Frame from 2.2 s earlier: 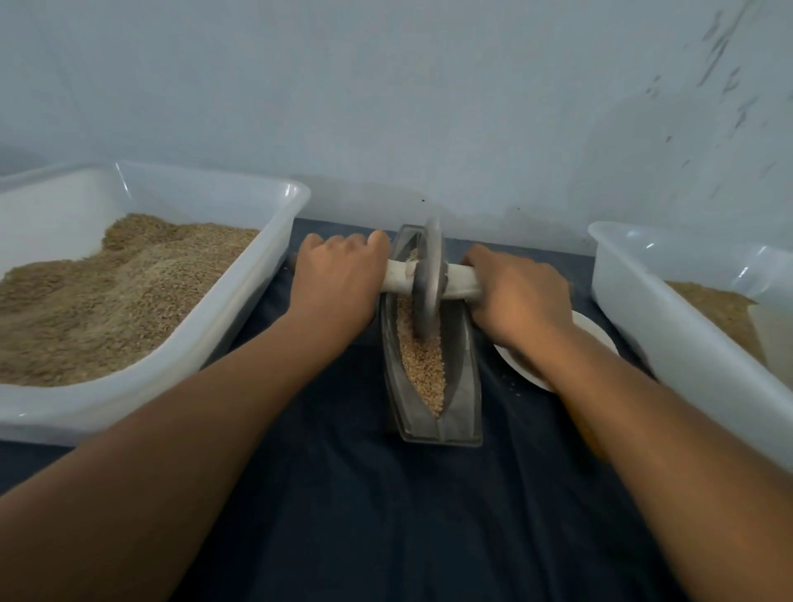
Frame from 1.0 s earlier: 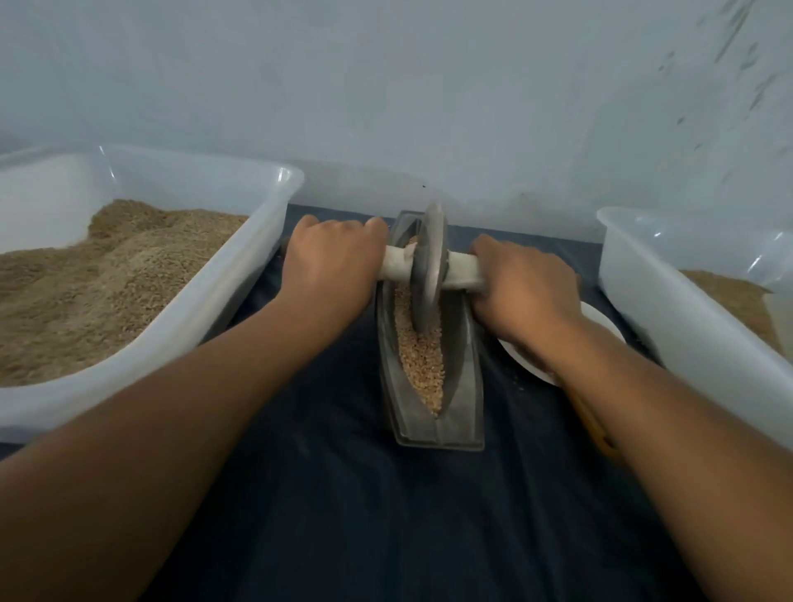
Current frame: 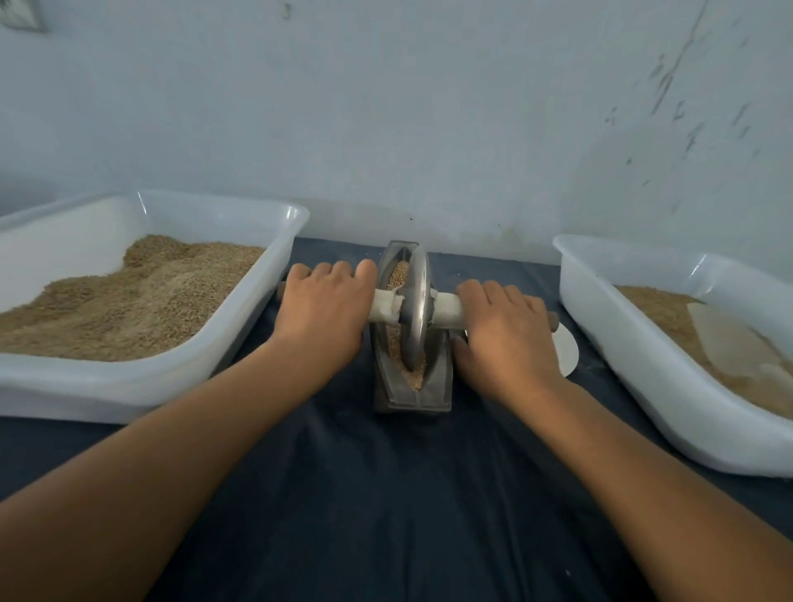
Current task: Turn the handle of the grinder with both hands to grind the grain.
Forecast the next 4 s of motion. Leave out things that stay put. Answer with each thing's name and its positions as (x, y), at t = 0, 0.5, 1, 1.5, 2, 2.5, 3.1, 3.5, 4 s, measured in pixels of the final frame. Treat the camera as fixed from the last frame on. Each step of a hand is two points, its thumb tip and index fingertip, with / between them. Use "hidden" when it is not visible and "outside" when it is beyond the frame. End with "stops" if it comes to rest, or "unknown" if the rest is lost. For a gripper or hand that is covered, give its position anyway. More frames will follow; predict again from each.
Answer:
metal grinding wheel with white-wrapped handle: (418, 308) (419, 307) (416, 280) (418, 280) (421, 311) (416, 299) (412, 272) (417, 290) (419, 310)
left hand: (348, 314)/(358, 285) (350, 307)/(358, 289) (361, 269)/(363, 261) (358, 271)/(364, 260) (346, 309)/(364, 284) (354, 299)/(358, 283) (360, 258)/(360, 255) (355, 281)/(363, 267) (353, 308)/(362, 286)
right hand: (459, 329)/(464, 303) (455, 326)/(465, 306) (448, 293)/(452, 276) (447, 294)/(452, 280) (455, 336)/(465, 307) (453, 310)/(463, 297) (445, 282)/(445, 269) (449, 300)/(458, 289) (462, 329)/(466, 305)

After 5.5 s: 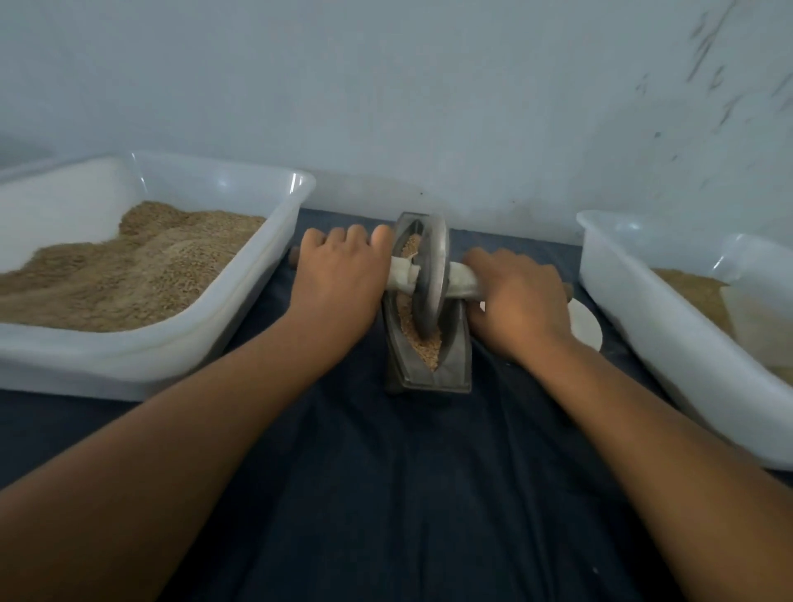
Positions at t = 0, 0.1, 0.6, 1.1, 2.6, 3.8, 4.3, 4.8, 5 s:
metal grinding wheel with white-wrapped handle: (431, 277) (433, 280) (439, 290) (430, 260) (428, 290) (431, 250) (434, 278) (441, 286) (436, 290)
left hand: (362, 276)/(374, 248) (359, 280)/(372, 253) (363, 285)/(376, 261) (371, 253)/(378, 235) (359, 292)/(365, 270) (370, 236)/(376, 224) (361, 273)/(377, 251) (362, 276)/(377, 251) (361, 284)/(374, 259)
right hand: (464, 288)/(469, 272) (468, 291)/(468, 270) (477, 306)/(481, 283) (462, 274)/(464, 248) (480, 306)/(474, 280) (459, 269)/(464, 252) (471, 294)/(479, 282) (484, 302)/(483, 283) (484, 304)/(477, 282)

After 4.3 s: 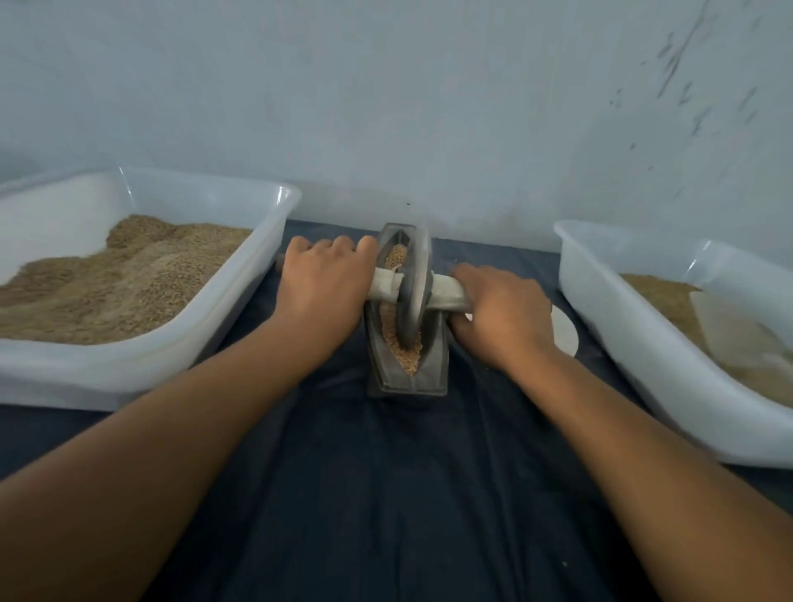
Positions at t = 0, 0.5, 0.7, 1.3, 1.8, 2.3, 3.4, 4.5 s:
metal grinding wheel with white-wrapped handle: (415, 287) (420, 295) (415, 299) (409, 279) (415, 259) (414, 277) (414, 287) (415, 276)
left hand: (345, 283)/(359, 262) (344, 286)/(358, 262) (344, 294)/(355, 270) (350, 273)/(355, 260) (353, 241)/(362, 232) (347, 276)/(359, 248) (350, 283)/(360, 261) (347, 274)/(361, 246)
right hand: (451, 302)/(459, 290) (462, 310)/(461, 291) (462, 312)/(456, 291) (443, 290)/(455, 280) (443, 284)/(444, 273) (446, 295)/(452, 284) (456, 302)/(463, 294) (447, 291)/(451, 281)

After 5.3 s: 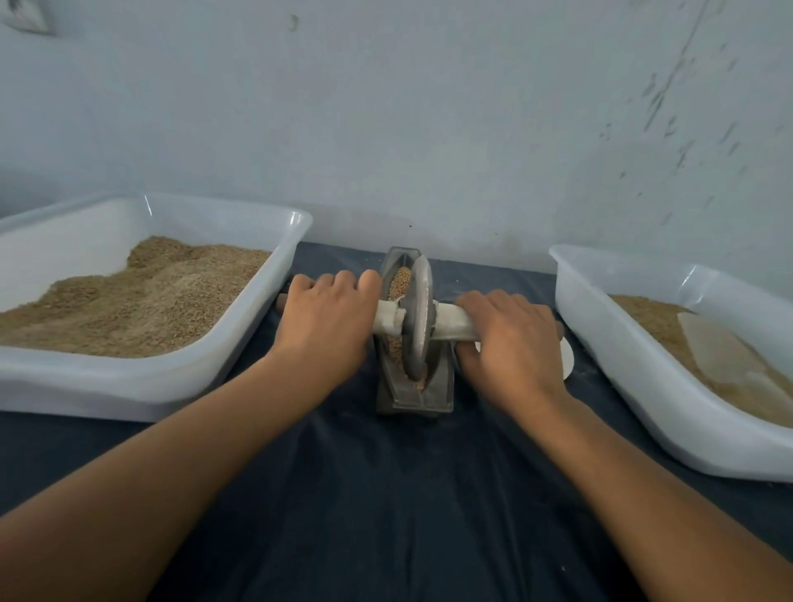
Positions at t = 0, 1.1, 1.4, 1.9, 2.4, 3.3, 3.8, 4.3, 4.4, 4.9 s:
metal grinding wheel with white-wrapped handle: (419, 318) (413, 277) (415, 275) (413, 274) (418, 279) (416, 310) (419, 314) (418, 295) (418, 291) (417, 275)
left hand: (352, 320)/(362, 297) (362, 272)/(361, 261) (362, 265)/(363, 257) (363, 265)/(363, 259) (360, 268)/(366, 262) (349, 310)/(360, 296) (356, 314)/(361, 297) (359, 285)/(368, 275) (359, 281)/(366, 271) (360, 260)/(367, 251)
right hand: (464, 335)/(463, 311) (446, 289)/(447, 279) (445, 291)/(448, 282) (445, 290)/(449, 282) (448, 298)/(449, 288) (458, 323)/(463, 305) (461, 325)/(463, 309) (451, 304)/(463, 296) (449, 302)/(459, 291) (447, 296)/(449, 287)

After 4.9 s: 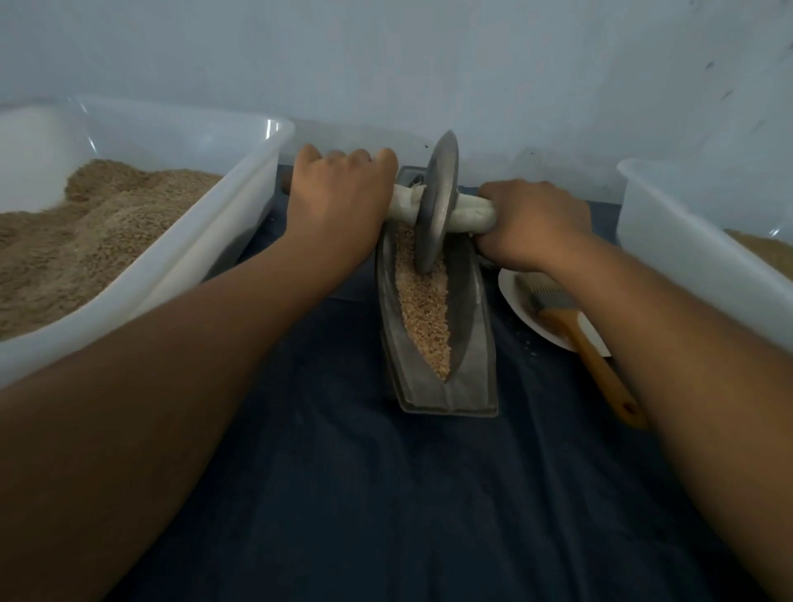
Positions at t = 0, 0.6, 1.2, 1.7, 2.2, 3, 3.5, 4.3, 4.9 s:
metal grinding wheel with white-wrapped handle: (436, 205) (438, 237) (441, 256) (442, 257) (456, 246) (438, 256) (431, 231) (438, 203) (436, 224)
left hand: (358, 185)/(367, 172) (348, 230)/(365, 204) (347, 260)/(360, 227) (356, 259)/(368, 222) (346, 247)/(363, 213) (363, 269)/(363, 234) (371, 246)/(371, 204) (361, 197)/(375, 163) (362, 224)/(368, 190)
right hand: (476, 233)/(479, 222) (480, 260)/(489, 242) (501, 272)/(487, 239) (508, 276)/(491, 244) (520, 268)/(513, 202) (495, 272)/(493, 239) (476, 244)/(478, 223) (476, 234)/(470, 219) (483, 241)/(483, 241)

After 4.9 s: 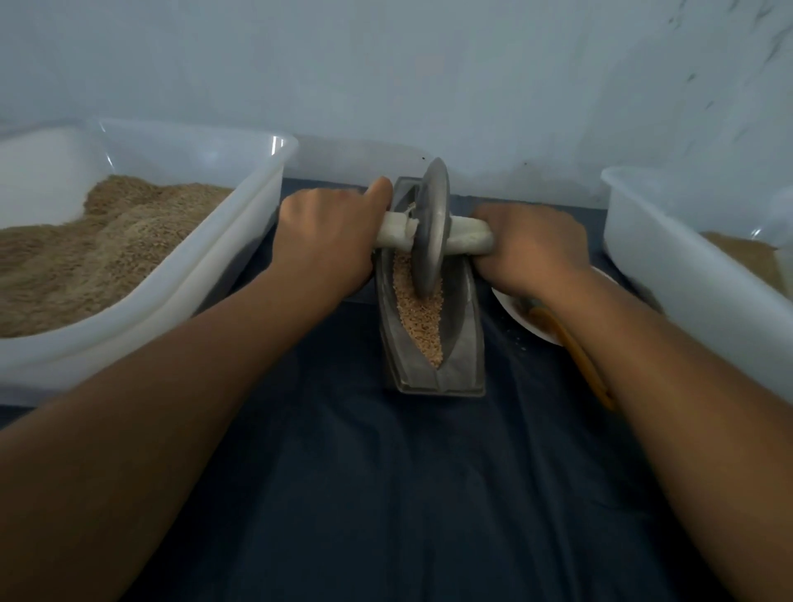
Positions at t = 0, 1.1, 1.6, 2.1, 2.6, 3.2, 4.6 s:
metal grinding wheel with white-wrapped handle: (431, 230) (424, 234) (423, 213) (430, 223) (432, 244) (419, 230) (431, 246)
left hand: (362, 231)/(367, 199) (365, 250)/(366, 214) (363, 218)/(367, 192) (362, 218)/(370, 196) (368, 240)/(376, 213) (324, 229)/(355, 198) (346, 244)/(366, 213)
right hand: (475, 245)/(476, 245) (468, 242)/(468, 221) (468, 228)/(463, 212) (473, 240)/(475, 238) (478, 255)/(480, 243) (468, 239)/(466, 221) (498, 259)/(480, 243)

